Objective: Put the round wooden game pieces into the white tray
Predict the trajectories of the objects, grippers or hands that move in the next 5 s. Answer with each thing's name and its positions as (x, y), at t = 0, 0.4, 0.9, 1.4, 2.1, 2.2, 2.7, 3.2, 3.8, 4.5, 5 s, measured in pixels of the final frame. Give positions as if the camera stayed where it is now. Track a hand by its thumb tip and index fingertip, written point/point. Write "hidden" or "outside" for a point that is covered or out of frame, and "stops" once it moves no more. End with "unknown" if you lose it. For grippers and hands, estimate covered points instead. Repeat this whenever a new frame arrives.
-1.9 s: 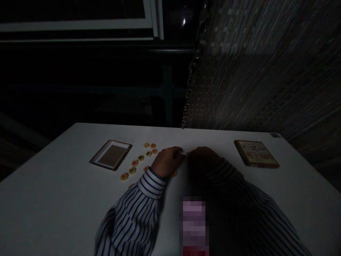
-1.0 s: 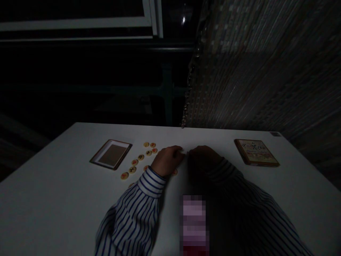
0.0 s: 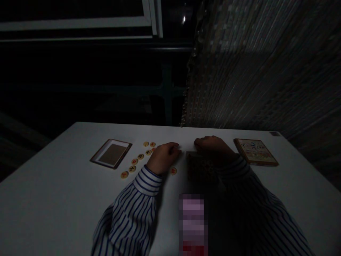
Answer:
left hand: (180, 150)/(180, 146) (168, 142)/(167, 137) (148, 138)/(148, 134) (130, 149)/(131, 145) (129, 165)/(126, 160) (130, 167)/(127, 161) (134, 170)/(131, 164) (134, 171)/(134, 166) (134, 171)/(134, 166) (133, 166)/(132, 161) (134, 166)/(132, 160)
right hand: (198, 146)/(200, 147) (202, 143)/(203, 145) (201, 141)/(201, 143) (194, 143)/(192, 142) (164, 148)/(163, 146) (157, 151)/(157, 149) (142, 166)/(142, 165) (144, 168)/(145, 168) (143, 169)/(146, 170) (144, 168)/(146, 169) (147, 162)/(146, 160)

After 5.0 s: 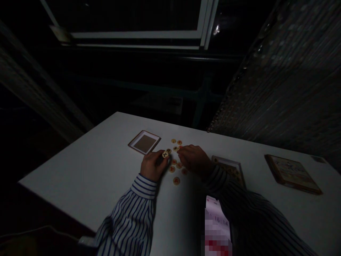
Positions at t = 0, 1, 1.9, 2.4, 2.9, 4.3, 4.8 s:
round wooden piece with black character: (165, 154) (186, 161) (210, 161) (211, 162) hidden (212, 161) (218, 157)
left hand: (168, 158)/(166, 152) (189, 166)/(186, 158) (213, 165)/(209, 159) (213, 168)/(211, 162) (213, 165)/(210, 162) (211, 162)/(210, 159) (212, 165)/(211, 162)
right hand: (180, 156)/(178, 154) (206, 162)/(201, 159) (217, 161)/(214, 160) (218, 165)/(214, 164) (217, 164)/(212, 163) (215, 165)/(210, 159) (220, 162)/(215, 155)

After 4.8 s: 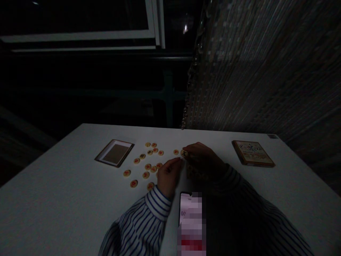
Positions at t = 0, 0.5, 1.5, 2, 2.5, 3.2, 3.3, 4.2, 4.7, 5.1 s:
round wooden piece with black character: (184, 153) (190, 147) hidden hidden hidden hidden hidden hidden hidden hidden
left hand: (181, 162)/(181, 159) (189, 175)/(190, 167) stops
right hand: (185, 158)/(182, 152) (192, 151)/(190, 144) (198, 155)/(197, 153) (197, 158)/(199, 158) (199, 159)/(201, 159) (198, 163)/(200, 161) (199, 161)/(200, 161) (197, 162)/(200, 161) (198, 162)/(200, 160) (204, 150)/(205, 152)

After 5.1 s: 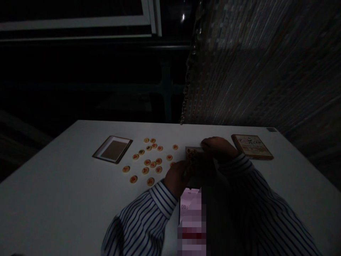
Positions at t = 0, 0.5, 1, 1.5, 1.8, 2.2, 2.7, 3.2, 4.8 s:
round wooden piece with black character: (149, 149) (149, 149) (149, 149) (149, 149) (149, 149) (148, 148) (147, 146) (148, 144) (171, 151)
left hand: (190, 171)/(191, 163) (188, 171)/(189, 163) (179, 164)/(179, 157) (150, 155)/(150, 149) (149, 152)/(147, 147) (150, 150)/(149, 148) (149, 149)/(149, 146) (151, 146)/(150, 141) (173, 154)/(172, 147)
right hand: (204, 145)/(204, 147) (206, 143)/(206, 145) (202, 141)/(199, 141) (176, 148)/(175, 149) (165, 152)/(164, 150) (163, 153)/(161, 150) (165, 153)/(163, 150) (169, 151)/(166, 148) (190, 147)/(186, 143)

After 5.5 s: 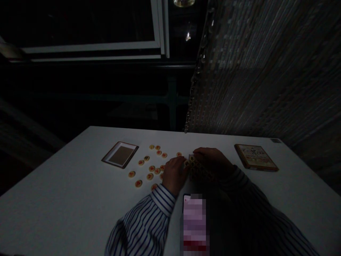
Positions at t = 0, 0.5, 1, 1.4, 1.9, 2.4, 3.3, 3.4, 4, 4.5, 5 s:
left hand: (188, 167)/(187, 159) (188, 169)/(187, 163) (187, 169)/(188, 164) (186, 168)/(188, 165) (186, 165)/(185, 163) (185, 166)/(186, 163) (185, 165)/(183, 163) (185, 165)/(183, 163) (186, 166)/(188, 165) (186, 167)/(188, 166) (184, 165)/(186, 165)

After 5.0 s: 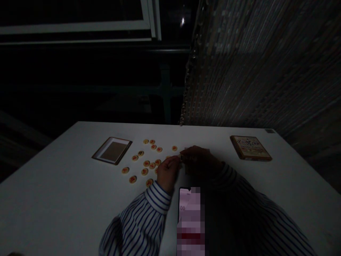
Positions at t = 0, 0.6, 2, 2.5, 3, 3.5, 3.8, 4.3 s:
left hand: (179, 159)/(181, 158) (182, 162)/(182, 158) (191, 175)/(192, 165) stops

